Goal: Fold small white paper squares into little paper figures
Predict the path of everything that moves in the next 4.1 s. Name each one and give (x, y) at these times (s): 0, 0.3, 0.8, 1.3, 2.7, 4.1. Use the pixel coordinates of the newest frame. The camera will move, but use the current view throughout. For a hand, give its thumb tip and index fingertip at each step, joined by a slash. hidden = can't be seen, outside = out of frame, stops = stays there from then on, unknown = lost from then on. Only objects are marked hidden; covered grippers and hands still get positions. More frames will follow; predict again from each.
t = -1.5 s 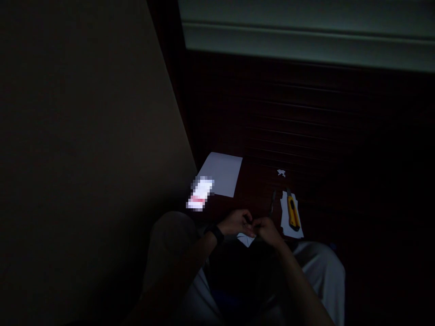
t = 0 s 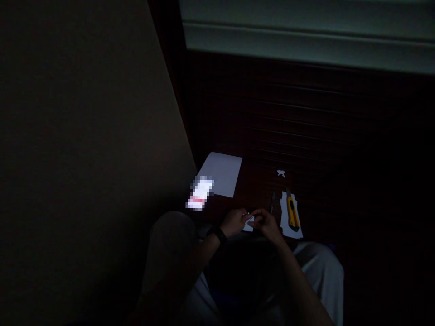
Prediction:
partly folded white origami paper: (249, 223) (249, 222) (248, 223) (247, 219) (245, 214) (244, 215)
left hand: (251, 214)/(249, 220) (251, 214)/(249, 219) (251, 213)/(248, 219) (250, 221)/(247, 211) stops

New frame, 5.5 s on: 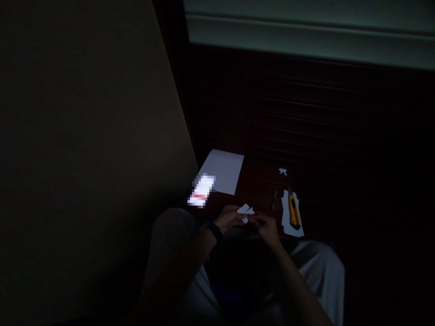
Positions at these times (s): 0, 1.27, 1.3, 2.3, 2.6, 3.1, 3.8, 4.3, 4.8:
partly folded white origami paper: (245, 213) (249, 213) (249, 213) (247, 210) (250, 208) (253, 211) (254, 217) stops
left hand: (248, 216)/(248, 212) (251, 212)/(249, 206) (251, 211)/(249, 206) (249, 209)/(247, 204) (253, 208)/(249, 203) (253, 210)/(250, 207) (254, 211)/(254, 215) stops
right hand: (251, 218)/(248, 216) (255, 215)/(257, 211) (255, 215)/(257, 211) (255, 212)/(256, 210) (256, 210)/(254, 214) (259, 211)/(256, 213) (259, 213)/(259, 219) stops

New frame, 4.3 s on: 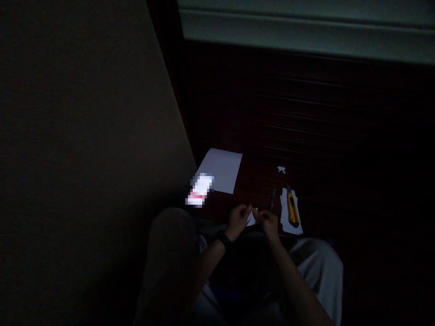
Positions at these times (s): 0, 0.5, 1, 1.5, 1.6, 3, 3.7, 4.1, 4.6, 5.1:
left hand: (252, 207)/(251, 215) (250, 207)/(252, 213) (250, 206)/(251, 213) (251, 208)/(252, 214) (251, 208)/(253, 214) (253, 216)/(249, 211) (254, 216)/(251, 213) stops

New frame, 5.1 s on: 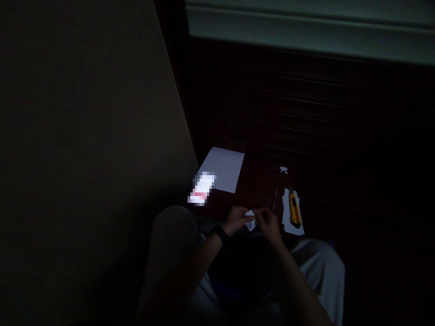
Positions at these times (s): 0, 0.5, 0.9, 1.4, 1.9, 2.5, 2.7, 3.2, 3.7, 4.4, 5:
left hand: (256, 218)/(252, 215) (256, 219)/(252, 216) (256, 223)/(250, 214) (255, 225)/(251, 215) (254, 221)/(249, 212) (254, 220)/(251, 217) (253, 215)/(253, 215) (253, 215)/(252, 218) (252, 214)/(252, 219) (250, 209)/(251, 214) (221, 188)/(216, 184)
right hand: (257, 211)/(257, 214) (257, 211)/(257, 215) (255, 217)/(253, 219) (255, 216)/(255, 219) (255, 217)/(253, 217) (256, 216)/(256, 219) (256, 216)/(257, 218) (254, 219)/(258, 219) (254, 219)/(255, 212) stops

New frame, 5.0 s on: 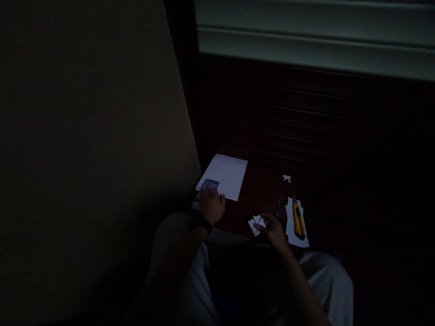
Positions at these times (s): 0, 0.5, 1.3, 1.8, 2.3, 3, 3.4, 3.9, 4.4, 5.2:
partly folded white origami paper: (257, 225) (257, 226) (255, 231) (253, 222) (249, 226) (250, 222) (249, 221) (247, 222) (248, 221) (248, 225)
left hand: (224, 195)/(220, 191) (253, 220)/(253, 220) (256, 226)/(254, 223) (255, 222)/(253, 220) (254, 219)/(251, 218) (251, 215)/(250, 214) (250, 218)/(250, 218) (251, 219)/(250, 215) (252, 224)/(250, 216) (253, 221)/(251, 220)
right hand: (258, 225)/(261, 217) (257, 227)/(259, 221) (259, 223)/(259, 227) (257, 224)/(257, 217) (256, 230)/(259, 214) (258, 223)/(259, 216) (255, 227)/(254, 219) (257, 226)/(254, 219) (255, 226)/(254, 221) (257, 223)/(255, 223)

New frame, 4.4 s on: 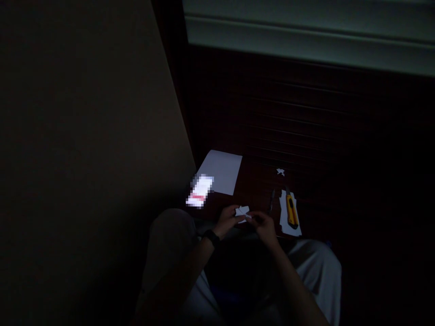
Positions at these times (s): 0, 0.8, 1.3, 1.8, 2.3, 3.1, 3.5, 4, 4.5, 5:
partly folded white origami paper: (243, 214) (243, 218) (243, 219) (244, 220) (245, 219) (245, 219) (246, 218) (244, 223) (245, 232) (246, 221)
left hand: (247, 217)/(245, 209) (248, 214)/(246, 214) (248, 215)/(246, 213) (250, 224)/(249, 217) (251, 221)/(249, 216) (252, 219)/(249, 212) (252, 220)/(250, 216) (251, 225)/(249, 215) (251, 229)/(250, 219) (250, 216)/(248, 213)
right hand: (250, 218)/(249, 214) (252, 216)/(250, 216) (252, 217)/(251, 218) (251, 219)/(250, 220) (254, 214)/(254, 217) (253, 214)/(252, 218) (254, 213)/(253, 218) (252, 216)/(252, 221) (250, 221)/(250, 226) (250, 221)/(250, 217)

